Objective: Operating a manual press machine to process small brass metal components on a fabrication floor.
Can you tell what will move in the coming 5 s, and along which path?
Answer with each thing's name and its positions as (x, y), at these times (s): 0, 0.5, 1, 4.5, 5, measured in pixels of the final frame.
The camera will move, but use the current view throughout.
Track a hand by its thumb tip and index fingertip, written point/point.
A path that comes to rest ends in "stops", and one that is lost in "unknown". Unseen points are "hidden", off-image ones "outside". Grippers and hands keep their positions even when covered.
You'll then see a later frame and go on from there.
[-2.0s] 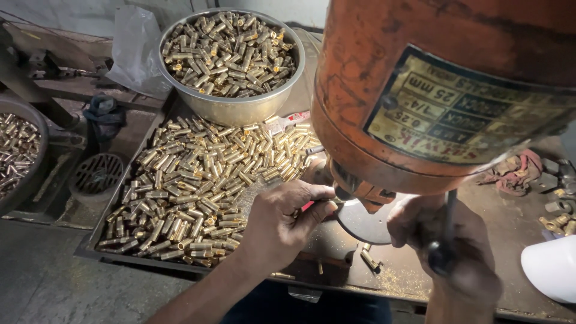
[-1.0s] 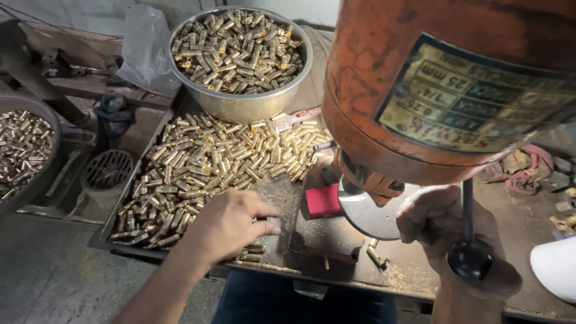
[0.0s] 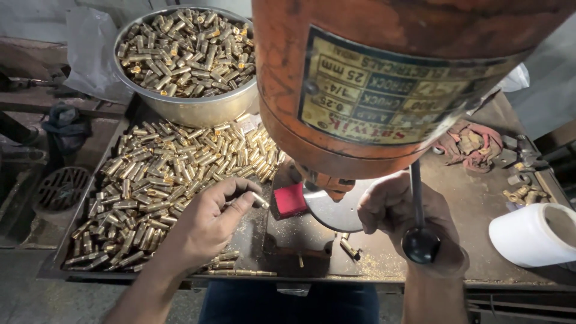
press lever with black ball knob: (420, 236) (418, 236) (419, 238) (467, 244) (464, 249)
small brass tube: (259, 200) (286, 191) (296, 192) hidden hidden
left hand: (251, 199)/(260, 197) (274, 195)/(282, 189) (289, 198)/(293, 189) unknown
right hand: (463, 259)/(380, 196) (457, 246)/(379, 196) (468, 263)/(379, 199) (529, 282)/(418, 210) (547, 294)/(413, 211)

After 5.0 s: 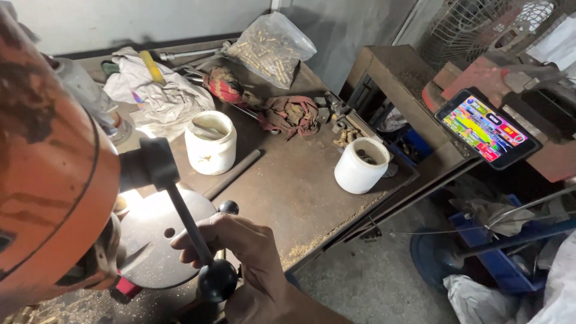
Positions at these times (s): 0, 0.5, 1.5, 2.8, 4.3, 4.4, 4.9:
press lever with black ball knob: (211, 268) (220, 275) (237, 247) (285, 232) (268, 247) (265, 249) (241, 251)
right hand: (247, 290)/(182, 242) (251, 293)/(187, 241) (240, 259)/(231, 219) (283, 244)/(245, 218) (268, 250)/(230, 225) (268, 257)/(228, 226) (242, 259)/(224, 228)

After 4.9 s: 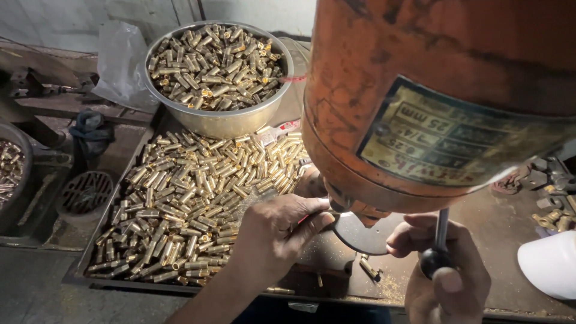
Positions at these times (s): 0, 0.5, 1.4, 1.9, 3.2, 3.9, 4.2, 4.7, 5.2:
press lever with black ball knob: (438, 255) (423, 240) (464, 261) (463, 261) (433, 253) (447, 254) (457, 253) (457, 256) (456, 258)
left hand: (328, 221)/(324, 204) (329, 222)/(328, 204) (238, 242)/(235, 229) (248, 235)/(238, 225) (325, 218)/(322, 201) (323, 217)/(321, 200) (252, 187)/(258, 194) (258, 241)/(247, 234) (259, 228)/(263, 226)
right hand: (451, 264)/(417, 224) (434, 255)/(421, 219) (493, 299)/(415, 226) (493, 304)/(416, 220) (450, 264)/(414, 222) (464, 273)/(413, 221) (487, 289)/(413, 212) (486, 299)/(414, 217) (481, 300)/(415, 217)

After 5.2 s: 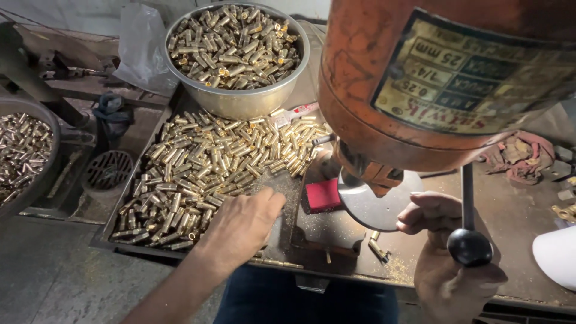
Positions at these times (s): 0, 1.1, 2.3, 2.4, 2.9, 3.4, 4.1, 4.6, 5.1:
press lever with black ball knob: (469, 238) (440, 229) (473, 237) (474, 238) (466, 239) (464, 242) (439, 230) (470, 249) (461, 251)
left hand: (270, 206)/(274, 205) (338, 198)/(334, 184) (276, 216)/(278, 203) (272, 225)/(273, 210) (285, 212)/(278, 205) (326, 197)/(330, 180) (332, 203)/(335, 187) (329, 204)/(335, 184) (227, 207)/(225, 196)
right hand: (494, 275)/(428, 199) (440, 229)/(420, 201) (516, 276)/(429, 198) (515, 275)/(428, 198) (514, 276)/(424, 199) (517, 278)/(420, 200) (441, 237)/(424, 204) (510, 285)/(425, 203) (527, 306)/(411, 206)

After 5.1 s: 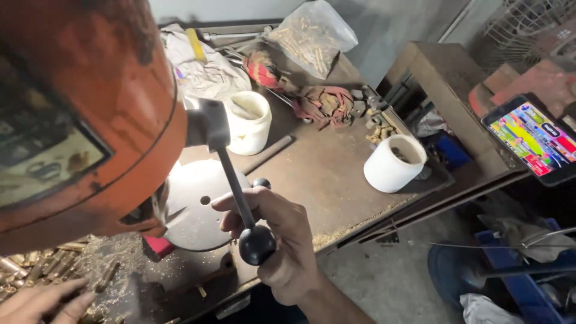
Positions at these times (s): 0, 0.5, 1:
press lever with black ball knob: (253, 234) (281, 233) (275, 234)
left hand: (83, 292)/(77, 280) (115, 289)/(109, 269) (129, 274)/(126, 257)
right hand: (280, 265)/(222, 208) (309, 265)/(249, 208) (302, 269)/(245, 211)

